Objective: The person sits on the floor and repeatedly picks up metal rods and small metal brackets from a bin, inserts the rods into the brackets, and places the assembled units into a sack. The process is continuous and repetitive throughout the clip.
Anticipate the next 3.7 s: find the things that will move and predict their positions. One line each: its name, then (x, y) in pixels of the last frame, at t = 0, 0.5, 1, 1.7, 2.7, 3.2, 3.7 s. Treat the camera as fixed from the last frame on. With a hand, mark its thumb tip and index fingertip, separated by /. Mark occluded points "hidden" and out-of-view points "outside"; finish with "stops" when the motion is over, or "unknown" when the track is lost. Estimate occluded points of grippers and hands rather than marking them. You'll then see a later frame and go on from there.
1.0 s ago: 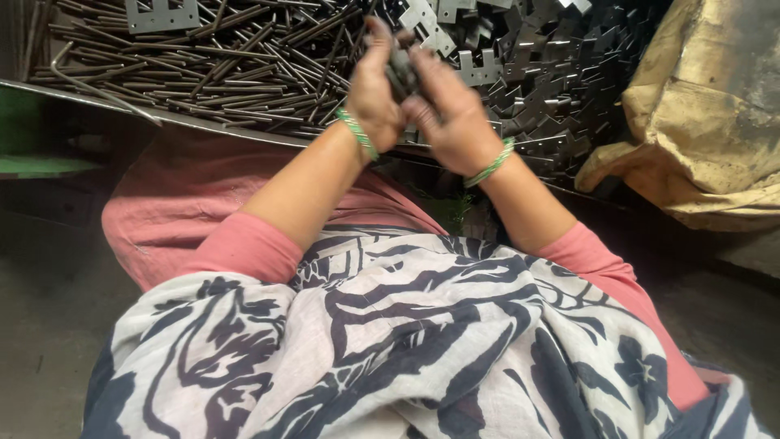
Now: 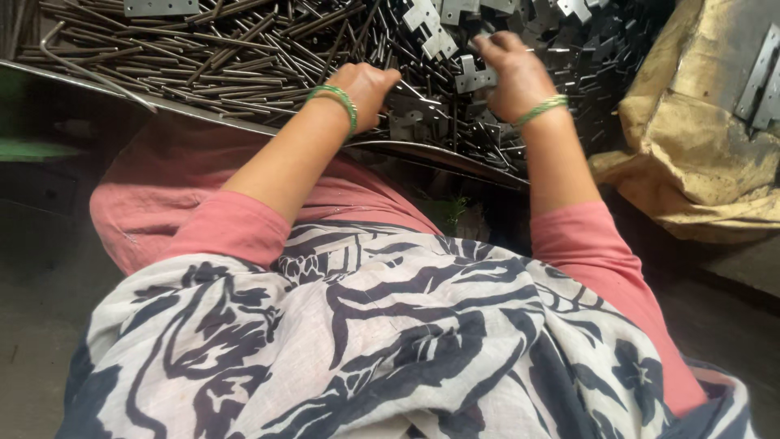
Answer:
dark notched hinge plate: (413, 107) (416, 127) stops
silver hinge plate: hidden (295, 27) (260, 41) (245, 35) hidden hidden hidden
small metal bracket: (475, 76) (463, 71) (473, 51) (506, 62) hidden hidden hidden
silver hinge plate: hidden (308, 64) (308, 64) (308, 64) (321, 56) (295, 43) (261, 25)
left hand: (377, 110)/(387, 88) (291, 38)/(282, 22) outside (253, 9)/(261, 9) (330, 90)/(312, 42) (327, 46)/(332, 34) outside
right hand: (491, 95)/(474, 38) (462, 103)/(467, 60) (499, 50)/(496, 46) (525, 40)/(519, 36) unknown

